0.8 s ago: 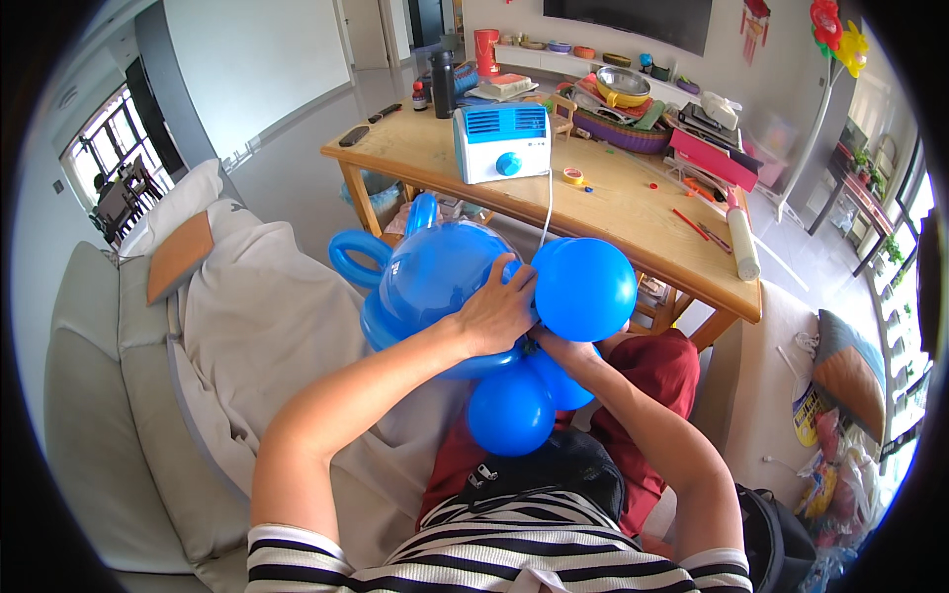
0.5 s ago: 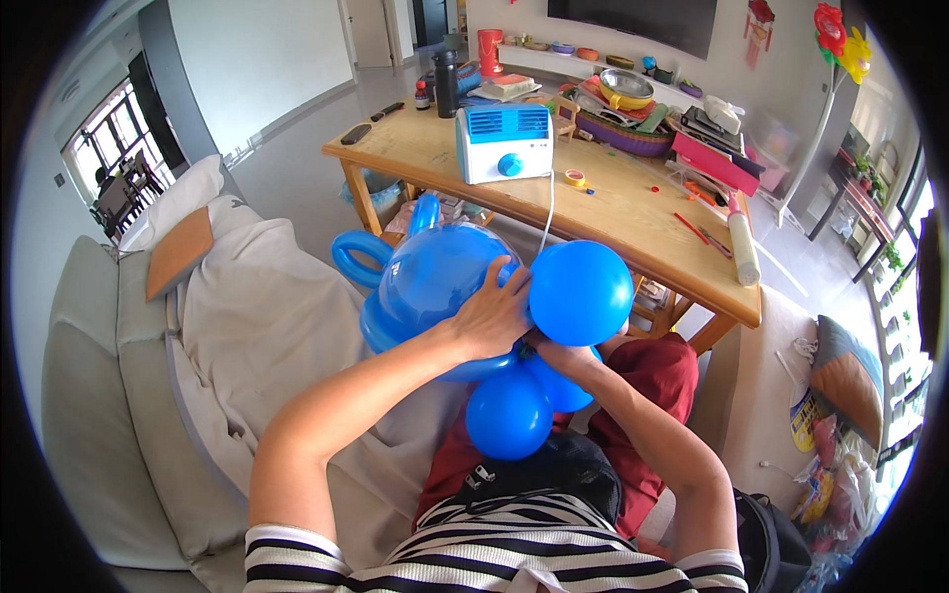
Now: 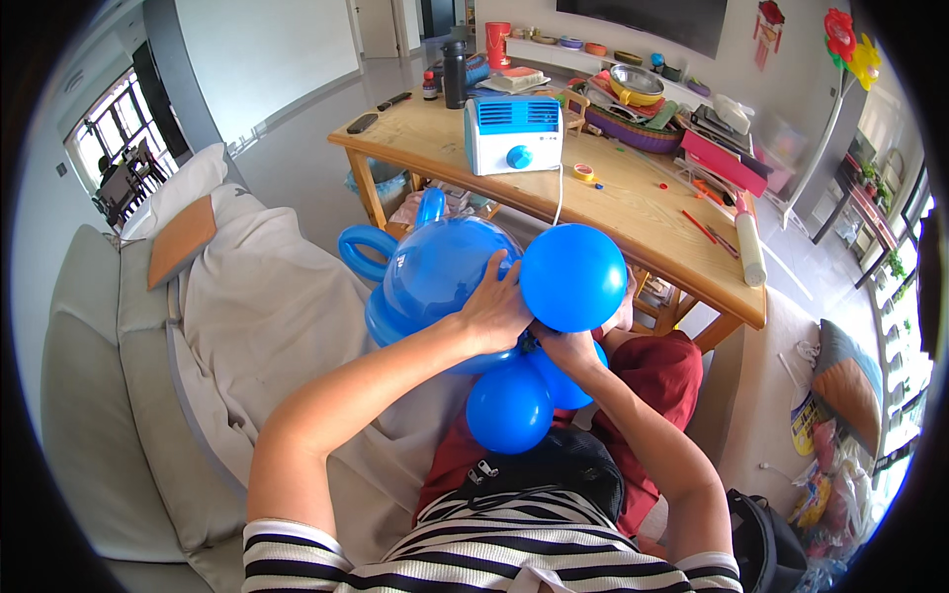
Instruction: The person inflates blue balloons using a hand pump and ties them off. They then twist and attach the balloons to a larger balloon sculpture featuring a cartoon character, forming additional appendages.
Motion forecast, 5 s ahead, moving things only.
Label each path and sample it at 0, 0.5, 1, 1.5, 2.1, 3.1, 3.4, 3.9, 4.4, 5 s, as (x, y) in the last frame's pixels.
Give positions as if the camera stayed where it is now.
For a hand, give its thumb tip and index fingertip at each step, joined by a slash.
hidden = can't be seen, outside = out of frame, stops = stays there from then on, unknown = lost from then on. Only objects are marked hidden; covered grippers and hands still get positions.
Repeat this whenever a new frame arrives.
left hand: (521, 313)/(544, 295) (533, 302)/(539, 300) (507, 340)/(527, 326) (508, 362)/(528, 326) (513, 315)/(521, 316) (533, 297)/(536, 295) (522, 315)/(531, 308) (509, 324)/(528, 296) (496, 328)/(456, 252) (514, 326)/(478, 252)
right hand: (527, 321)/(531, 303) (530, 319)/(532, 300) (547, 304)/(545, 292) (535, 305)/(536, 288) (524, 320)/(529, 296) (545, 307)/(543, 304) (547, 312)/(541, 298) (539, 315)/(540, 312) (535, 323)/(531, 319) (547, 319)/(550, 318)

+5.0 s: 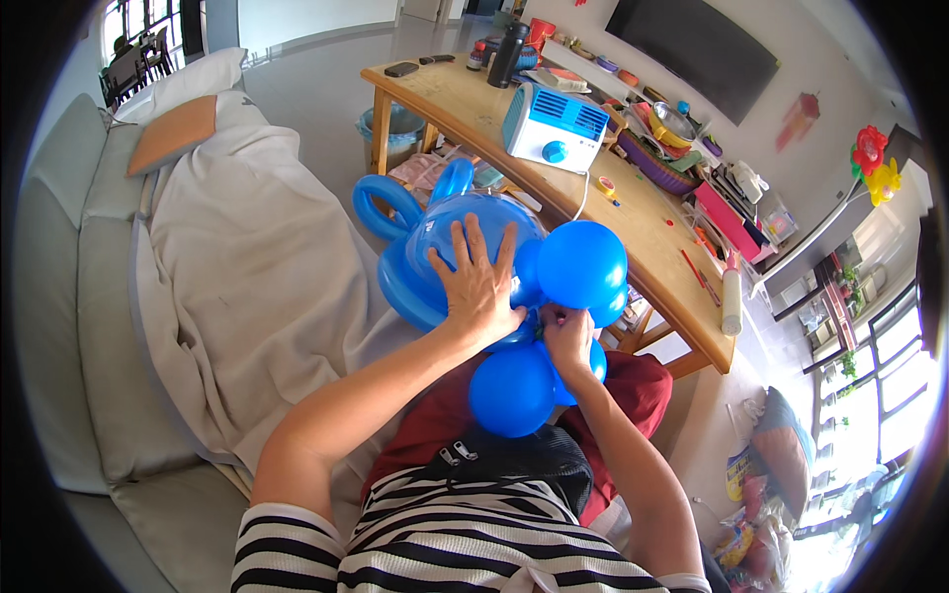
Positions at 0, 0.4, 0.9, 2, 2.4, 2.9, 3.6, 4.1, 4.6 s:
blue balloon sculpture: (507, 289) (504, 291) (500, 294) (521, 297) (621, 250) (675, 336) (654, 324) (672, 305) (638, 291)
left hand: (519, 308)/(511, 225) (516, 310)/(511, 231) (512, 319)/(515, 315) (531, 323)/(529, 321) (553, 275)/(571, 262) (692, 368)/(744, 357) (635, 311)/(622, 307) (630, 287)/(648, 293) (631, 293)/(637, 292)
right hand: (547, 310)/(548, 310) (533, 328)/(533, 318) (530, 338)/(528, 310) (529, 333)/(536, 323) (621, 306)/(624, 299) (650, 392)/(652, 385) (731, 338)/(755, 353) (698, 300)/(719, 308) (679, 297)/(700, 291)

